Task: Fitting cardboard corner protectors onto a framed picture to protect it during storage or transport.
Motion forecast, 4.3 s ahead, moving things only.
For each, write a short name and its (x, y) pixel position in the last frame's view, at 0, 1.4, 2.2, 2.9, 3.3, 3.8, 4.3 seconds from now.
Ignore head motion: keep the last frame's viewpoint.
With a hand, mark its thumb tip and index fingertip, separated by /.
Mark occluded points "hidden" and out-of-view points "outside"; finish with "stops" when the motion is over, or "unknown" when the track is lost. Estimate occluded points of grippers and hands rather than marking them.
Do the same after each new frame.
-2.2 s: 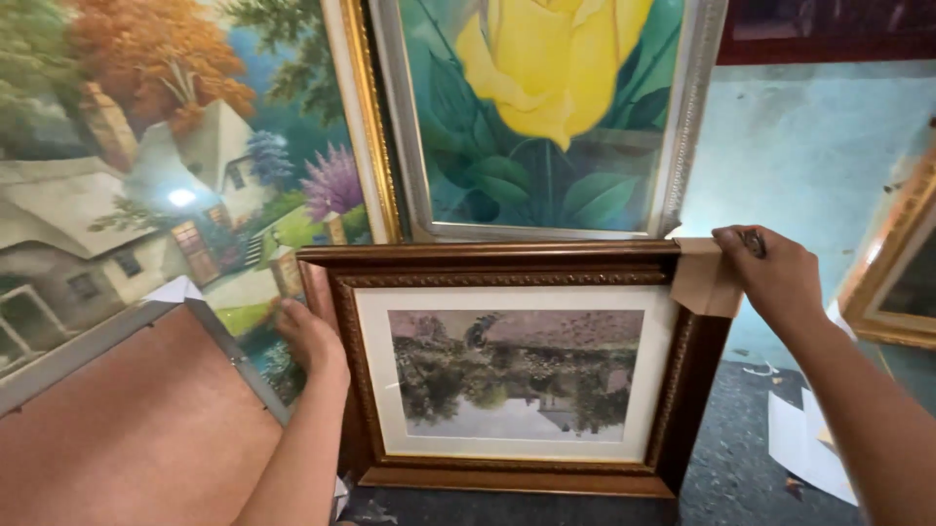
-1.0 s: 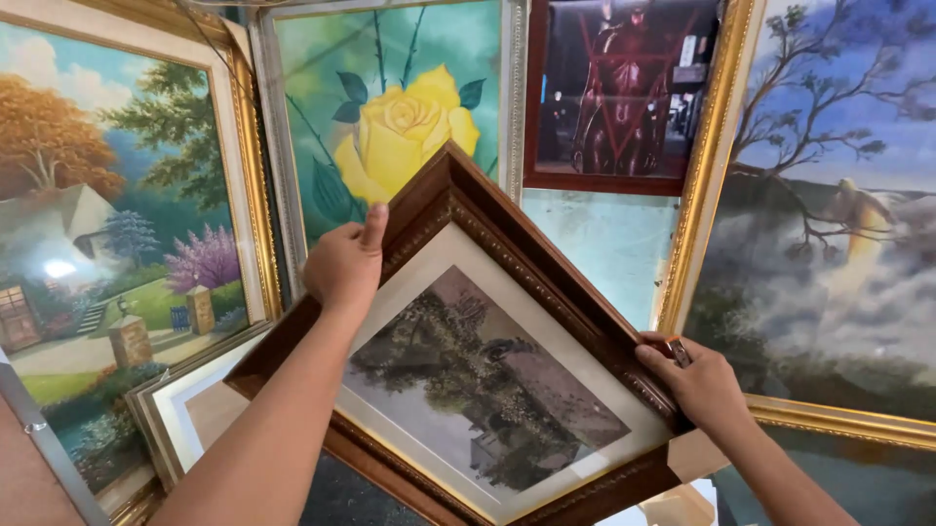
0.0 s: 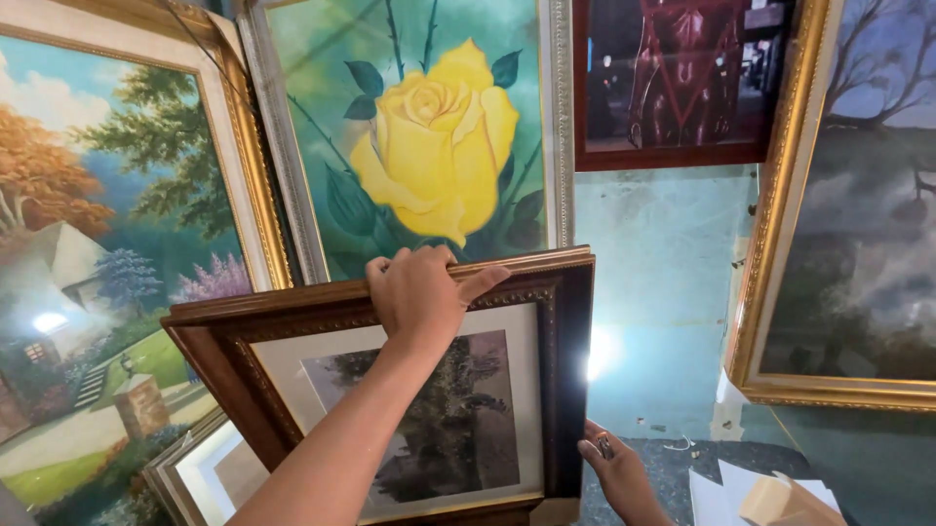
brown wooden framed picture: (417, 409) (460, 403) (517, 432) (494, 480) (505, 493) (509, 517) outside
folded cardboard corner protector: hidden outside outside (593, 329) (598, 341) (604, 339) (642, 417)
metal stapler with orange tip: (603, 446) outside outside (682, 410) (679, 397) (676, 389) (729, 459)
left hand: (509, 265)/(447, 295) (471, 290)/(490, 272) (559, 283)/(498, 287) (554, 299)/(504, 314) (571, 305)/(509, 319) (645, 454)/(534, 346) outside/(597, 431)
right hand: (581, 443)/(583, 423) outside outside (649, 376)/(657, 330) (660, 377)/(666, 330) (634, 398)/(636, 349) (677, 493)/(679, 427)

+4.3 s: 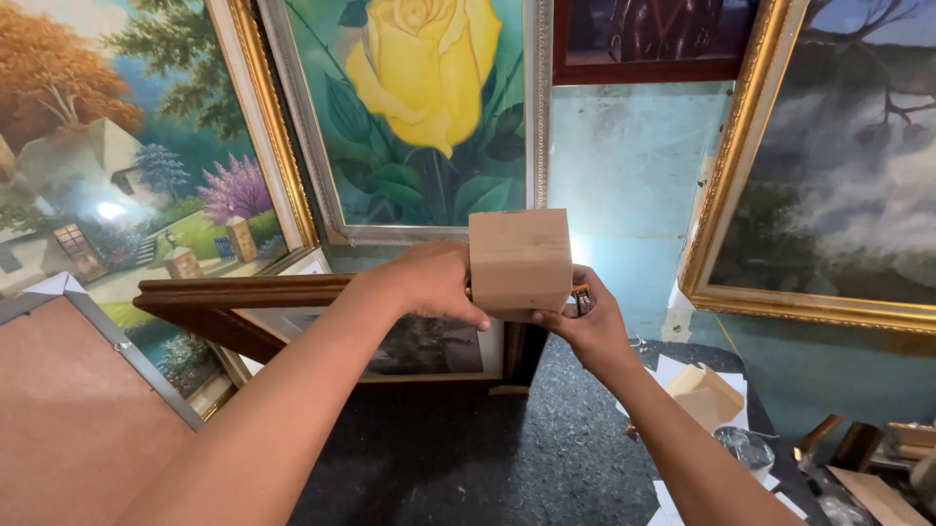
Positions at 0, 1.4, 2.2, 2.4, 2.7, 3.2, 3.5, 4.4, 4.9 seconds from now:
brown wooden framed picture: (402, 336) (385, 514) (406, 501) (399, 502) (391, 506) (381, 511) outside (369, 523) (373, 502)
folded cardboard corner protector: (519, 263) outside outside outside outside outside outside outside outside
metal stapler with orange tip: (581, 298) outside outside outside outside outside outside hidden hidden
left hand: (499, 328)/(488, 271) outside outside outside outside outside outside outside outside
right hand: (538, 315)/(555, 278) outside outside outside outside outside outside outside outside/(542, 524)

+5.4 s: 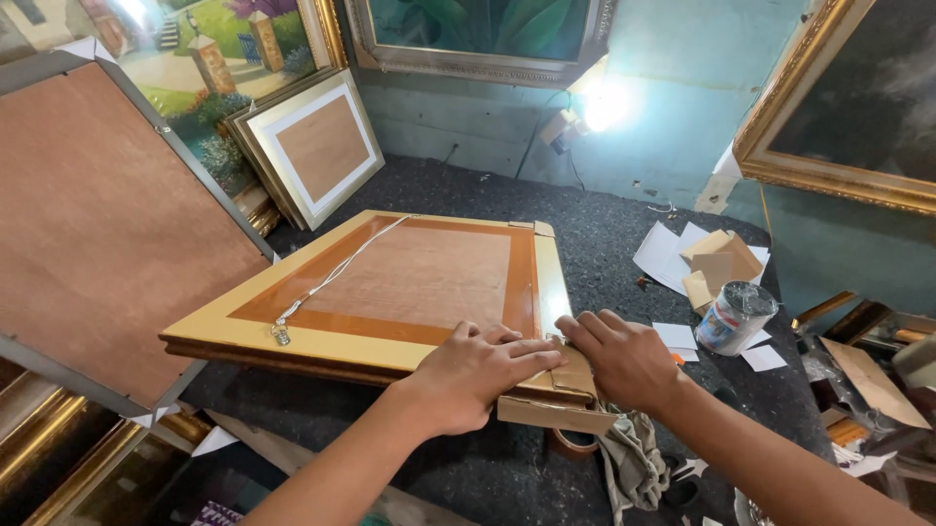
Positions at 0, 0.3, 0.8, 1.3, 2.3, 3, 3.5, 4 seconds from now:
folded cardboard corner protector: (563, 392) (564, 394) (573, 409) (563, 434) (558, 424) (537, 409) (543, 411) (553, 393)
metal stapler with orange tip: hidden hidden (620, 309) (590, 353) (580, 335) (564, 345) (604, 350) (602, 375)
left hand: (482, 390)/(562, 358) (483, 390)/(563, 359) (482, 393)/(563, 361) (478, 396)/(555, 355) (482, 381)/(549, 341) (487, 369)/(548, 346) (476, 384)/(541, 340) (471, 378)/(541, 358)
right hand: (569, 359)/(560, 326) (568, 362)/(559, 331) (618, 316)/(611, 324) (598, 398)/(567, 346) (593, 388)/(564, 331) (573, 403)/(545, 329) (608, 377)/(568, 333) (551, 391)/(561, 347)

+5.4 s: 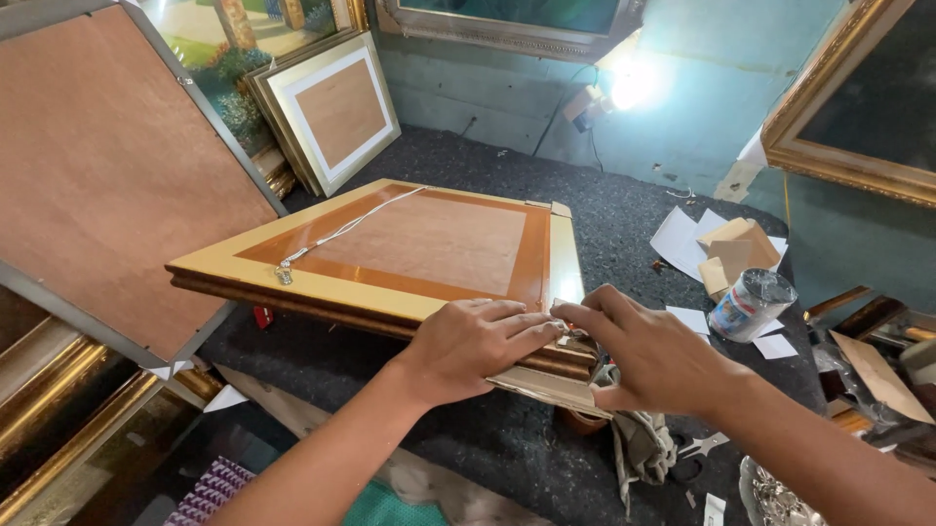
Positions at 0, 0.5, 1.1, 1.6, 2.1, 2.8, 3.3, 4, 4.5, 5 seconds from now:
brown wooden framed picture: (417, 253) (419, 256) (414, 255) (419, 259) (419, 260) (422, 255) (421, 249) (393, 113) (471, 49) (467, 65)
folded cardboard corner protector: (556, 380) (552, 382) (550, 381) (564, 372) (565, 379) (564, 377) (567, 355) (553, 132) outside outside
metal stapler with orange tip: (573, 335) hidden hidden hidden (583, 312) (609, 296) (627, 285) (634, 181) (659, 47) (649, 70)
left hand: (523, 356)/(557, 334) (523, 355)/(550, 330) (528, 350)/(569, 322) (524, 367)/(560, 346) (517, 376)/(553, 355) (521, 377)/(557, 353) (523, 352)/(557, 331) (545, 178)/(543, 115) outside outside
right hand: (598, 390)/(560, 312) (607, 368)/(554, 321) (579, 398)/(565, 336) (652, 278)/(636, 306) (582, 362)/(575, 299) (568, 375)/(563, 313) (620, 303)/(607, 278) (576, 183)/(604, 131) (615, 37)/(634, 16) outside

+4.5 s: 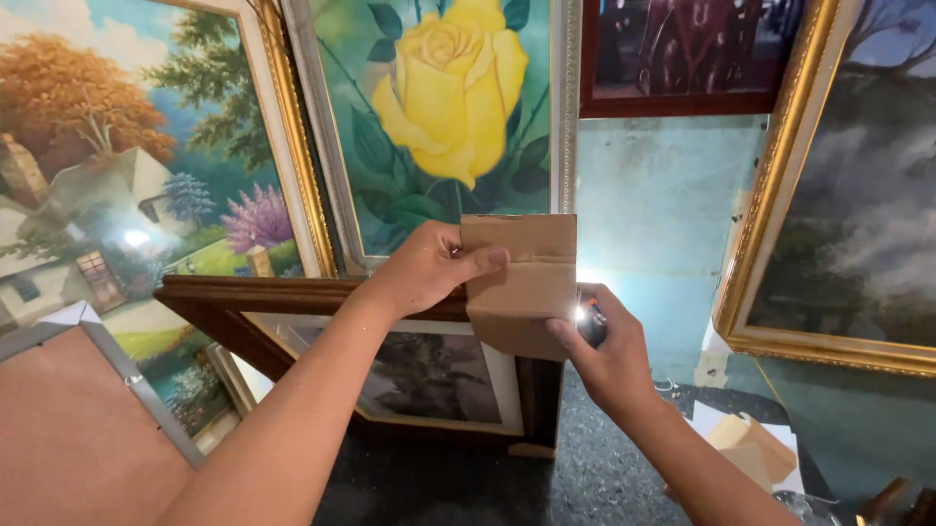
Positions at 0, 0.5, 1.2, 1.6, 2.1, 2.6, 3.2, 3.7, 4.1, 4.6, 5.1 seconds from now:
brown wooden framed picture: (409, 365) (413, 354) (416, 338) (410, 348) (401, 371) outside outside outside outside outside outside
folded cardboard corner protector: (522, 282) (524, 273) (520, 279) (524, 282) (545, 333) outside outside outside outside outside outside
metal stapler with orange tip: (591, 323) (589, 343) (587, 264) (586, 271) (607, 325) outside outside outside outside outside outside
left hand: (508, 257)/(513, 261) (517, 237)/(502, 245) (530, 250)/(499, 236) (521, 226)/(495, 247) (546, 388)/(528, 299) outside outside outside outside outside outside
right hand: (548, 321)/(561, 296) (581, 273)/(559, 274) (537, 285)/(552, 247) (542, 283)/(560, 266) (555, 368)/(554, 304) outside outside outside outside outside outside

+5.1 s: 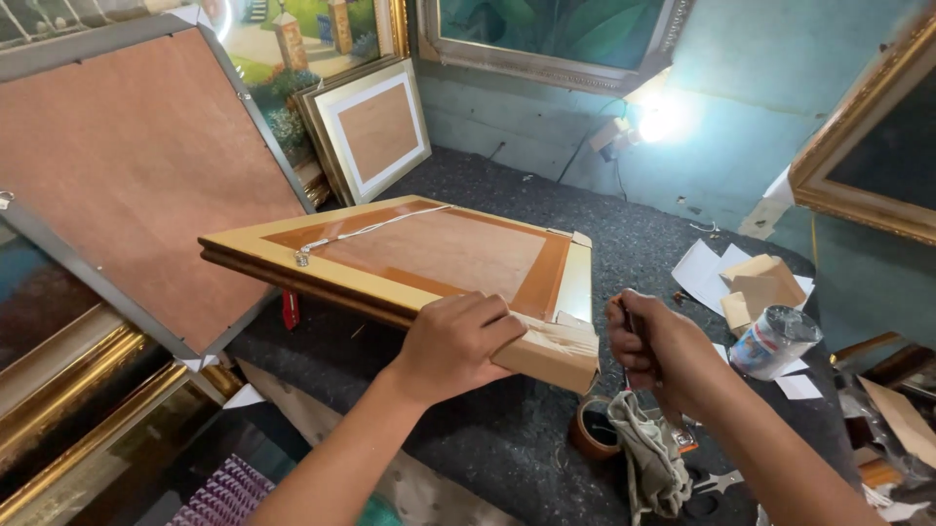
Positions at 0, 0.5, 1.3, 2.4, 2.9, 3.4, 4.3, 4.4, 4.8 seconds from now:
brown wooden framed picture: (427, 260) (425, 249) (431, 252) (430, 253) (434, 250) (441, 239) stops
metal stapler with orange tip: (651, 373) (567, 302) (539, 317) (592, 295) (537, 294) (521, 294) hidden hidden hidden
left hand: (529, 348)/(511, 337) (532, 342)/(520, 324) (533, 344)/(516, 325) (530, 334)/(505, 311) (529, 333)/(505, 318) (522, 316)/(506, 309) (543, 325)/(525, 282) (541, 322)/(526, 283) (544, 328)/(523, 272)
right hand: (625, 292)/(609, 321) (607, 392)/(567, 283) (568, 384)/(532, 306) (597, 322)/(558, 293) (532, 307)/(516, 294) (546, 293)/(495, 275) (548, 311)/(508, 297) (547, 312)/(507, 299) (551, 303)/(507, 291)

